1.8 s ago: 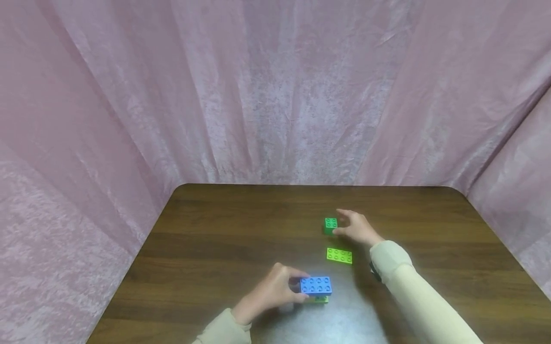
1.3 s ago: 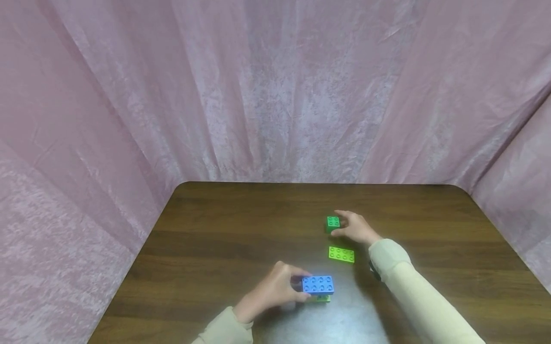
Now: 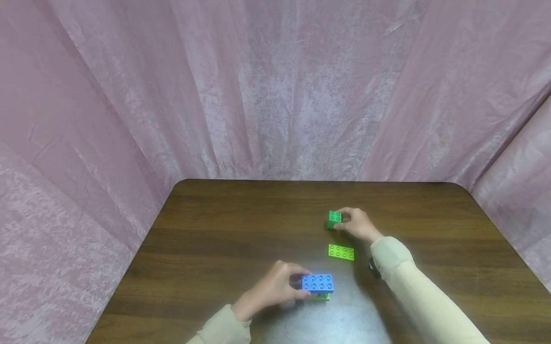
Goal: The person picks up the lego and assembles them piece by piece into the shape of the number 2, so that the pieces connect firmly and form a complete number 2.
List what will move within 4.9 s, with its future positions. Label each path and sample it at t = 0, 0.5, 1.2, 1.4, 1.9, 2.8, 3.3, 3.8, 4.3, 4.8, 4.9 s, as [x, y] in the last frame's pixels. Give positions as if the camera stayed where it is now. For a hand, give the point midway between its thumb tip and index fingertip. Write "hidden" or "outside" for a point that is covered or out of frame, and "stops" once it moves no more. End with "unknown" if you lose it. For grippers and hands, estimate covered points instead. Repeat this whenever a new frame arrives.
green square lego block: [334, 220] [336, 217] [334, 221] [334, 222] [332, 229] [332, 244] [336, 254] [332, 269] [330, 275] stops
right hand: [332, 220] [334, 216] [332, 220] [332, 221] [330, 230] [330, 243] [333, 255] [329, 267] [326, 274] stops

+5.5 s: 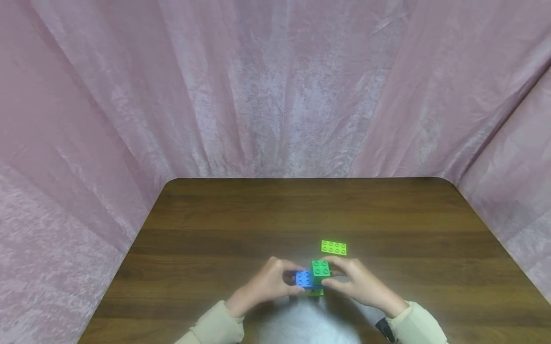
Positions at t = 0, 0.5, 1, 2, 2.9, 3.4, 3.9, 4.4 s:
right hand: [316, 271] [317, 274] [317, 274] [314, 274] [314, 274] [326, 272] [340, 248] [342, 244]

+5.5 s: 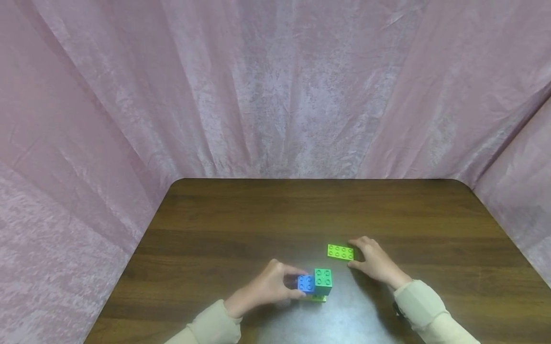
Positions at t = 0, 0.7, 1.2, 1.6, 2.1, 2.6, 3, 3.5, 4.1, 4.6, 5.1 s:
lime green flat lego plate: [340, 252] [340, 253] [340, 250] [338, 243] [333, 242] [320, 256] [315, 269] [313, 275] stops
right hand: [345, 253] [345, 255] [346, 251] [344, 244] [339, 244] [326, 258] [322, 270] [319, 275] stops

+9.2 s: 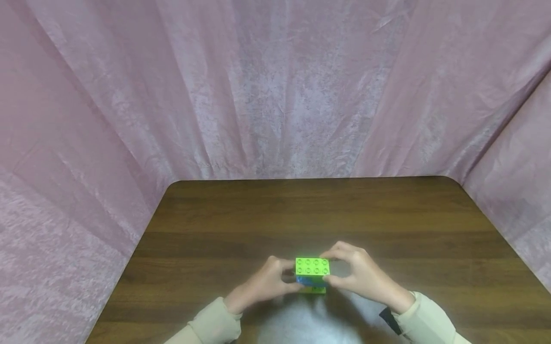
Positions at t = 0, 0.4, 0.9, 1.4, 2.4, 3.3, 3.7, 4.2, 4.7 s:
green square lego block: [319, 281] [319, 269] [322, 253] [327, 239] [327, 234] [322, 223] [324, 223] [324, 222] [321, 219]
lime green flat lego plate: [313, 267] [312, 254] [314, 236] [319, 222] [319, 218] [315, 211] stops
blue, yellow and lime lego assembly: [310, 285] [309, 277] [310, 271] [312, 261] [312, 261] [312, 252] [313, 251] [313, 249] [311, 243]
left hand: [304, 278] [303, 269] [303, 256] [305, 255] [306, 256] [305, 248] [306, 247] [306, 246] [306, 240]
right hand: [319, 267] [320, 254] [321, 237] [327, 223] [327, 220] [325, 219] [323, 225] [323, 224] [319, 220]

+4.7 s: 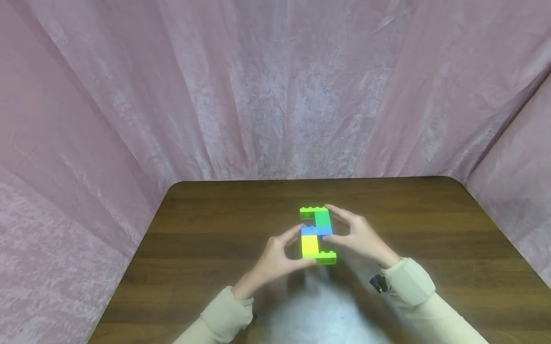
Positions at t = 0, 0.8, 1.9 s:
green square lego block: [323, 220] [316, 226] [316, 234]
lime green flat lego plate: [314, 211] [309, 219] [309, 226]
blue, yellow and lime lego assembly: [313, 244] [308, 248] [308, 254]
left hand: [308, 241] [303, 245] [302, 255]
right hand: [321, 220] [316, 227] [315, 235]

